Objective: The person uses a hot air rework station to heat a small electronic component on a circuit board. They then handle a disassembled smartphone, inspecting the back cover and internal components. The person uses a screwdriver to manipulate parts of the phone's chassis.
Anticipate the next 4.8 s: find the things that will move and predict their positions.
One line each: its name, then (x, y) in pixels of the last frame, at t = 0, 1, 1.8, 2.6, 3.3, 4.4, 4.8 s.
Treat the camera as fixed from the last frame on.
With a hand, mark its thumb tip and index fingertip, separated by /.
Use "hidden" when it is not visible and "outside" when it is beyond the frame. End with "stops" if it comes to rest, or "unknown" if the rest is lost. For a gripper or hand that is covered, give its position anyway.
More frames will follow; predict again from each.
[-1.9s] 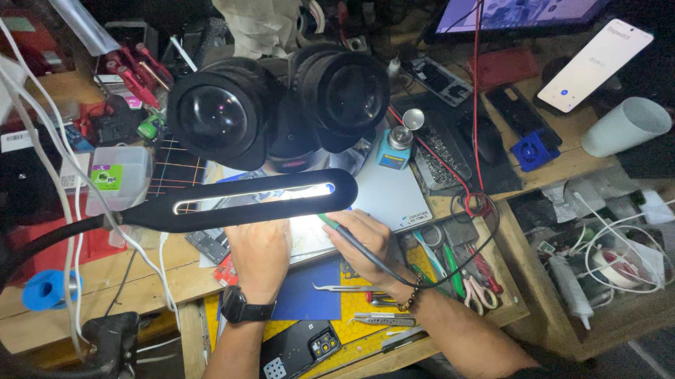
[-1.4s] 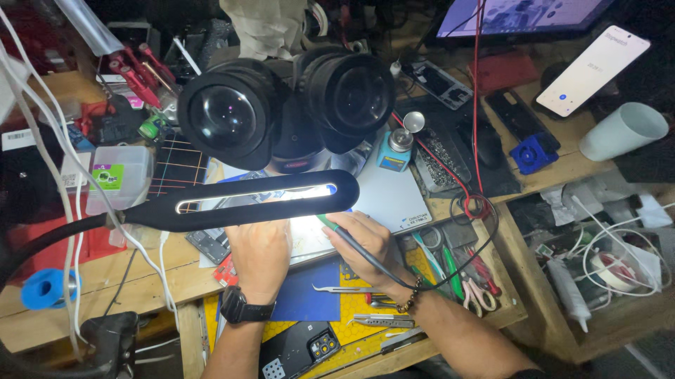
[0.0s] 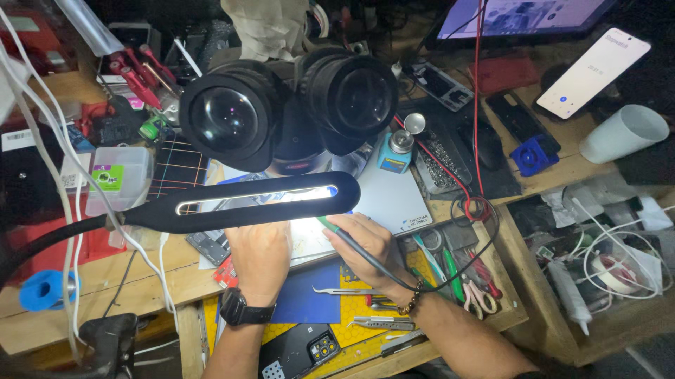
left hand: (281, 220)/(285, 218) (282, 219)/(285, 218) (282, 219)/(286, 218) (281, 217)/(284, 215) (280, 217)/(284, 215) (277, 218)/(280, 219) (280, 215)/(286, 202)

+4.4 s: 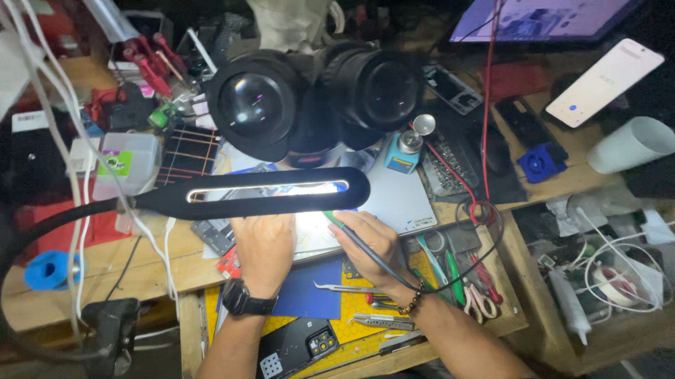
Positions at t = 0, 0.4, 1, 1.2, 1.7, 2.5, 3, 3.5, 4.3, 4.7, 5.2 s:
left hand: (289, 213)/(292, 215) (291, 211)/(298, 199) (292, 211)/(299, 201) (292, 211)/(299, 200) (292, 212)/(299, 205) (292, 210)/(297, 206) (290, 210)/(295, 204) (295, 209)/(295, 209) stops

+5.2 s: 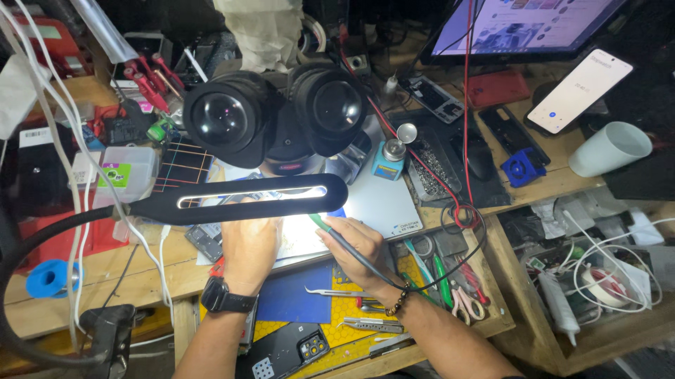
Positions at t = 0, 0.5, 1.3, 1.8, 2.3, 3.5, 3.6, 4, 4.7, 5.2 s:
soldering iron with green grip: (339, 238) (384, 230) (388, 71) (382, 85) (369, 68) (341, 234) (336, 236) (333, 240) stops
right hand: (322, 233)/(325, 218) (367, 230)/(365, 217) (369, 78)/(380, 77) (371, 90)/(372, 82) (361, 78)/(364, 70) (320, 230)/(325, 216) (315, 230)/(320, 216) (315, 234)/(320, 222) stops

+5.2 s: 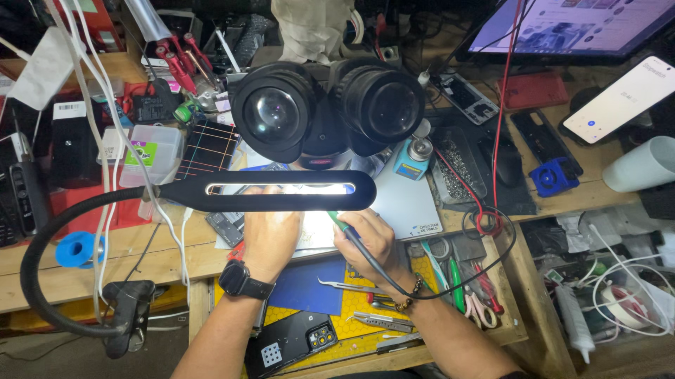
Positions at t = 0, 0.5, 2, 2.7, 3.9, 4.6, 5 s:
left hand: (299, 206)/(300, 205) (299, 206)/(302, 203) (298, 206)/(301, 199) (298, 205)/(304, 193) (298, 206)/(305, 193) (296, 203)/(302, 194) (294, 202)/(301, 197)

